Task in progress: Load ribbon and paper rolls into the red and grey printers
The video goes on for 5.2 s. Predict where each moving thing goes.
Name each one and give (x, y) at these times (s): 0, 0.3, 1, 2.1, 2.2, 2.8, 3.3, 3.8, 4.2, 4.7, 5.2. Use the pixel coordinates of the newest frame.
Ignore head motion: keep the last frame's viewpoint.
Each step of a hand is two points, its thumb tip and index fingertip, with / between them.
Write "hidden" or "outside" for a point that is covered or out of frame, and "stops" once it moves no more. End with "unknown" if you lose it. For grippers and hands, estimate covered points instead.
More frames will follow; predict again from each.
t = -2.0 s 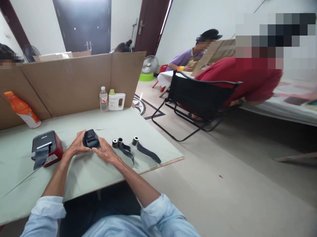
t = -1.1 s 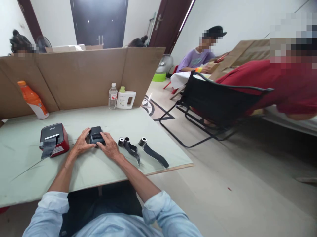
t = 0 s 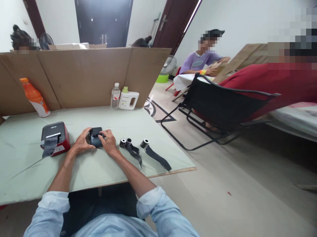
left hand: (94, 147)/(92, 128) (95, 146)/(90, 129) (94, 145)/(93, 136) (94, 146)/(91, 135) (93, 144)/(91, 135) (89, 136)/(90, 135) (89, 134)/(89, 132) (89, 133)/(90, 128) stops

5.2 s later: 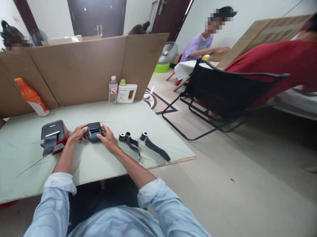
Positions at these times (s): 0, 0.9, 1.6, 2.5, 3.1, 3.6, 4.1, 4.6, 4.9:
thin whitish roll with grey ribbon: hidden hidden (93, 129) (93, 129) (93, 129) (91, 129) (92, 127) (89, 123) (108, 141)
left hand: (88, 131)/(89, 125) (89, 132)/(92, 122) (90, 118)/(91, 122) (88, 115)/(87, 124) (90, 118)/(88, 124) (89, 131)/(89, 127) (91, 131)/(90, 128) (92, 127)/(92, 124) (104, 140)/(107, 139)
right hand: (96, 134)/(100, 125) (97, 134)/(99, 125) (97, 132)/(99, 125) (95, 130)/(94, 127) (97, 131)/(94, 129) (96, 129)/(93, 128) (94, 125)/(91, 126) (95, 123)/(91, 122) (110, 142)/(104, 142)

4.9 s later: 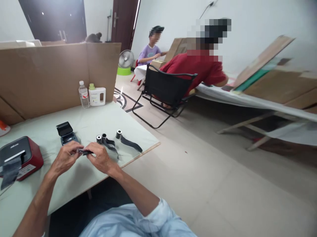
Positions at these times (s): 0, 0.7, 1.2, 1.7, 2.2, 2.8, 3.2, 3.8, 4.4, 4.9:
black ribbon roll with white core: (99, 139) (99, 139) (99, 139) (99, 137) (99, 146) (99, 151) stops
thin whitish roll with grey ribbon: (85, 151) (117, 136) (115, 131) (113, 139) (113, 139) (113, 138) (113, 139) (113, 137) (113, 136) (111, 137)
left hand: (81, 151)/(84, 149) (111, 133)/(116, 132) (111, 129)/(116, 127) (102, 139)/(101, 131) (99, 142)/(107, 136) (110, 144)/(113, 136) (110, 139)/(112, 136) (109, 134)/(112, 132) (109, 136)/(114, 133) (104, 134)/(110, 127)
right hand: (87, 152)/(81, 153) (123, 141)/(119, 142) (121, 138)/(117, 137) (119, 142)/(115, 144) (116, 139)/(116, 144) (117, 137)/(116, 142) (117, 139)/(115, 143) (119, 141)/(117, 145) (119, 145)/(118, 148) (120, 146)/(119, 148)

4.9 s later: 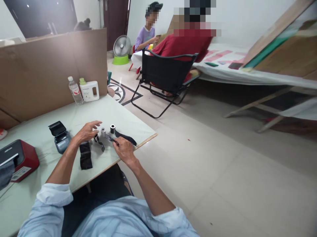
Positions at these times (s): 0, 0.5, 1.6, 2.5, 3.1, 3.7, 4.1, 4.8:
thin black ribbon roll: (96, 138) (96, 138) (96, 138) (96, 136) (92, 138) (96, 144) (86, 148) (65, 142)
left hand: (96, 131)/(102, 124) (78, 146)/(86, 140) (83, 147)/(86, 143) (96, 139)/(99, 134) (93, 140)/(93, 136) (93, 147)/(91, 144) (82, 152)/(83, 146) (58, 148)/(62, 144)
right hand: (114, 142)/(113, 144) (108, 150)/(106, 149) (109, 148)/(107, 146) (112, 143)/(110, 142) (105, 151)/(108, 144) (98, 147)/(101, 142) (87, 148)/(89, 150) (62, 140)/(66, 142)

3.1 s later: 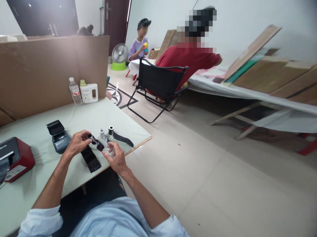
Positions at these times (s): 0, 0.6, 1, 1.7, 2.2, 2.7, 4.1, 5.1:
small grey printer: (59, 138) (59, 138) (59, 138) (59, 138) (59, 138) (60, 144) (59, 144) (61, 146)
thin black ribbon roll: (91, 138) (94, 144) (84, 148) (61, 142) (60, 139) (60, 141) hidden hidden
left hand: (92, 140)/(92, 136) (93, 146)/(90, 144) (81, 151)/(83, 145) (57, 146)/(60, 143) (57, 143)/(59, 138) (56, 144)/(61, 141) (56, 145)/(57, 139) (63, 156)/(58, 141)
right hand: (103, 151)/(106, 145) (97, 146)/(100, 142) (87, 147)/(88, 149) (62, 138)/(65, 141) (65, 135)/(60, 136) (66, 138)/(62, 138) (61, 148)/(60, 147) (64, 152)/(62, 143)

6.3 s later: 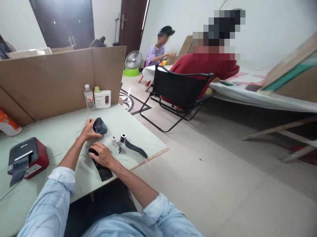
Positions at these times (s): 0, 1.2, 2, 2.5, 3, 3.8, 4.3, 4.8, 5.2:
red and black printer: (28, 158) (28, 158) (28, 158) (28, 158) (28, 158) (66, 147) (72, 147) stops
black ribbon roll with white core: (94, 153) (98, 148) (104, 144) (106, 149) stops
thin whitish roll with grey ribbon: (114, 141) (114, 141) (110, 141) (112, 143) (112, 148) stops
left hand: (101, 137)/(97, 119) (94, 150)/(99, 145) (105, 148)/(107, 143) (99, 155)/(100, 144) (12, 166)/(2, 162) (67, 155)/(61, 145) (61, 156)/(62, 147) (63, 160)/(64, 153) (63, 158)/(63, 154)
right hand: (90, 153)/(89, 150) (97, 150)/(95, 142) (112, 143)/(109, 138) (110, 144)/(108, 138) (53, 169)/(51, 154) (72, 156)/(70, 145) (77, 157)/(80, 141) stops

